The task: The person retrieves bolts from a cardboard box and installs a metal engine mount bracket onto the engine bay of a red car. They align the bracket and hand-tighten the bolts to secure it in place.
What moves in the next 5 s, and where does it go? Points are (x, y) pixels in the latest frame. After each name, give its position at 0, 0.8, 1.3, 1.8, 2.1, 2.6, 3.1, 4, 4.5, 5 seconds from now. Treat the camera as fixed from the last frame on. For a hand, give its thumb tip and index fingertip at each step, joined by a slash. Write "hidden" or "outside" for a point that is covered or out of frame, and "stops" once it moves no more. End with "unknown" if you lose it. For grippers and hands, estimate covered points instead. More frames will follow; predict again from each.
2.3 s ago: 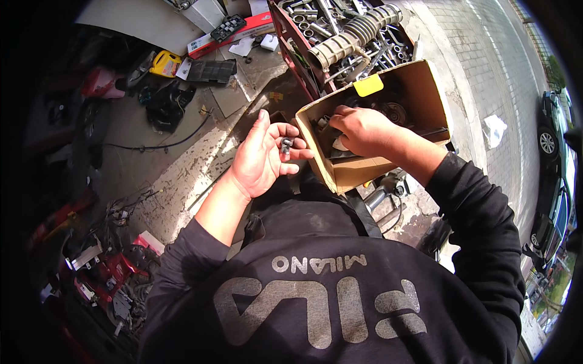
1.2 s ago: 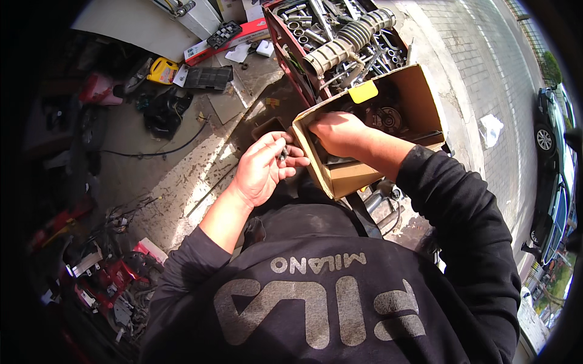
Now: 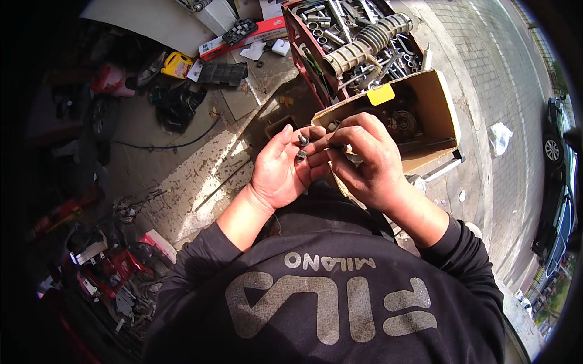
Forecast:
dark grinding disc: hidden hidden hidden hidden hidden (365, 118) (356, 131) stops
left hand: (287, 125)/(321, 130) (291, 141)/(306, 138) (294, 141)/(304, 139) (299, 139)/(307, 137) (296, 141)/(307, 138) (301, 142)/(309, 139) (302, 141)/(310, 138) (301, 141)/(309, 138) (299, 142)/(308, 139) (295, 142)/(304, 138)
right hand: (337, 150)/(337, 141) (406, 118)/(404, 118) (388, 92)/(387, 87) (391, 98)/(389, 96) (385, 98)/(382, 93) (376, 124)/(374, 110) (369, 159)/(368, 153) (381, 140)/(381, 140) (380, 165)/(387, 159) (384, 157)/(389, 153)

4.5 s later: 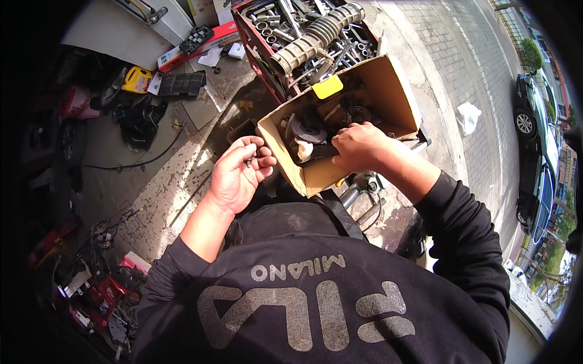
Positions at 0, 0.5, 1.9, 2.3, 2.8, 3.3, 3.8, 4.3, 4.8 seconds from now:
handful of dark bolts: (251, 159) (248, 159) (252, 158) (265, 170) (247, 173) hidden hidden hidden hidden
long black plastic strip: (349, 145) (349, 145) (349, 145) (349, 145) (398, 133) (391, 134) (386, 136) (398, 88) (399, 89)
left hand: (250, 147)/(259, 142) (246, 146)/(255, 141) (217, 132)/(267, 134) (249, 146)/(276, 150) (246, 149)/(248, 162) (290, 155)/(277, 151) (290, 157)/(283, 148) stops
right hand: (339, 159)/(346, 151) (341, 150)/(346, 145) (329, 130)/(334, 119) (288, 185)/(292, 165) (347, 154)/(349, 144) (339, 150)/(339, 141) (335, 156)/(333, 147) (340, 104)/(342, 104) (335, 101)/(329, 92)

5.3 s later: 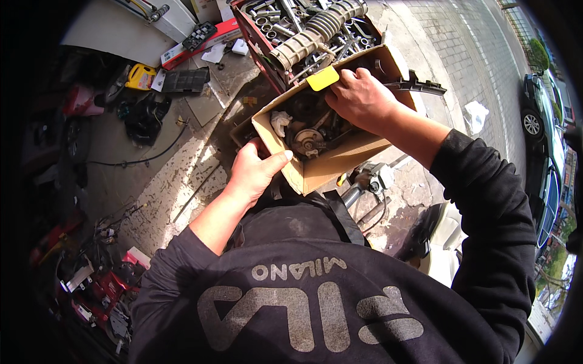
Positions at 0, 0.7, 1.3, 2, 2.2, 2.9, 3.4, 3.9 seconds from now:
long black plastic strip: (401, 86) (376, 113) stops
left hand: (290, 153)/(281, 144) (281, 152)/(275, 153) (285, 153)/(279, 150) (288, 155)/(283, 152) (288, 154)/(284, 151) (249, 135)/(279, 151) (221, 140)/(273, 154) (222, 138)/(278, 154)
right hand: (342, 102)/(337, 94) (337, 136)/(339, 135) (309, 129)/(307, 127) (330, 142)/(316, 136) (330, 158)/(319, 160) (305, 136)/(305, 131) (307, 136)/(309, 132) (303, 138)/(303, 132)

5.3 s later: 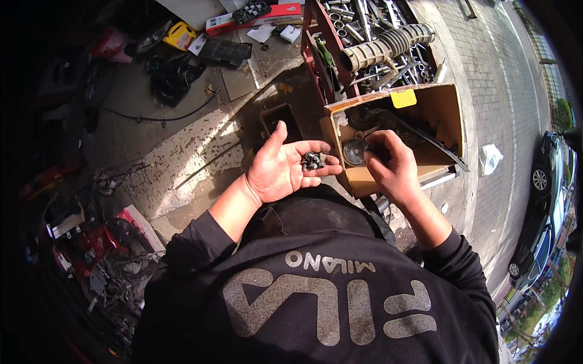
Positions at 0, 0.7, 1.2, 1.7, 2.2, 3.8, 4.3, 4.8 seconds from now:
single dark bolt: (368, 148) (359, 165) (358, 172) (303, 188) (190, 236) (104, 263) stops
left hand: (277, 118)/(331, 146) (287, 122)/(330, 147) (300, 137)/(324, 150) (273, 178)/(278, 186) (172, 236)/(187, 243) (106, 268)/(105, 264) stops
right hand: (365, 155)/(368, 142) (351, 172)/(361, 162) (358, 180)/(362, 164) (307, 197)/(309, 177) (194, 239)/(187, 233) (102, 261)/(102, 263) stops

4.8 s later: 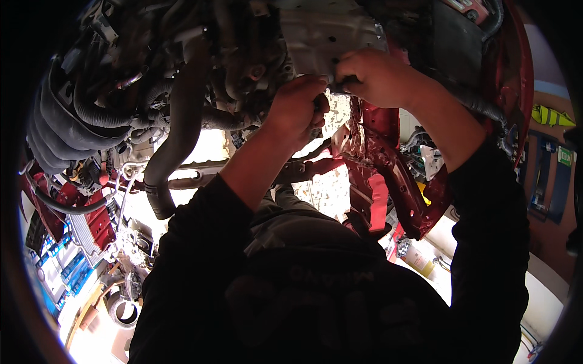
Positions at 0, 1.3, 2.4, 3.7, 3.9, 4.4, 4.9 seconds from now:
left hand: (323, 83)/(330, 85) (274, 76)/(327, 73) (324, 77)/(321, 75) (321, 87)/(327, 82) (320, 86)/(327, 80) (321, 86)/(328, 78) (316, 82)/(323, 83)
right hand: (348, 89)/(345, 81) (335, 105)/(321, 86) (360, 80)/(353, 70) (357, 79)/(350, 77) (352, 84)/(347, 80) (350, 82)/(342, 79) (342, 93)/(343, 82)

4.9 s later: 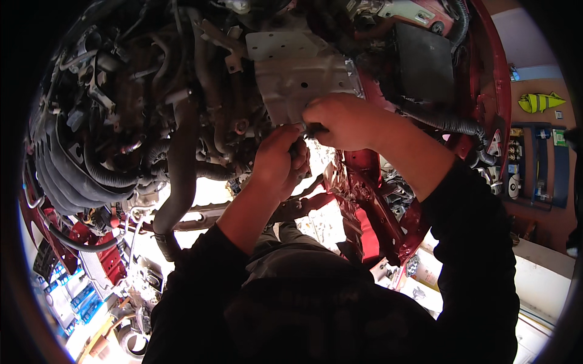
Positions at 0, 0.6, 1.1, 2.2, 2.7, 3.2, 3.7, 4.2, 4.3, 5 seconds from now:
metal engine mount bracket: (296, 66) (295, 62) (312, 89) (235, 332) outside outside outside outside outside outside
single dark bolt: (310, 130) (331, 95) (376, 45) hidden hidden hidden hidden hidden hidden hidden
left hand: (295, 129)/(302, 129) (292, 97)/(296, 112) (299, 144)/(301, 135) (247, 353)/(236, 293) unknown
right hand: (320, 136)/(320, 125) (339, 99)/(340, 95) (380, 46)/(379, 42) (271, 298)/(229, 320) (239, 337)/(199, 348) (235, 351)/(214, 358) (227, 340)/(206, 346) (226, 340)/(195, 342) (223, 339)/(194, 340) (223, 322)/(207, 334)

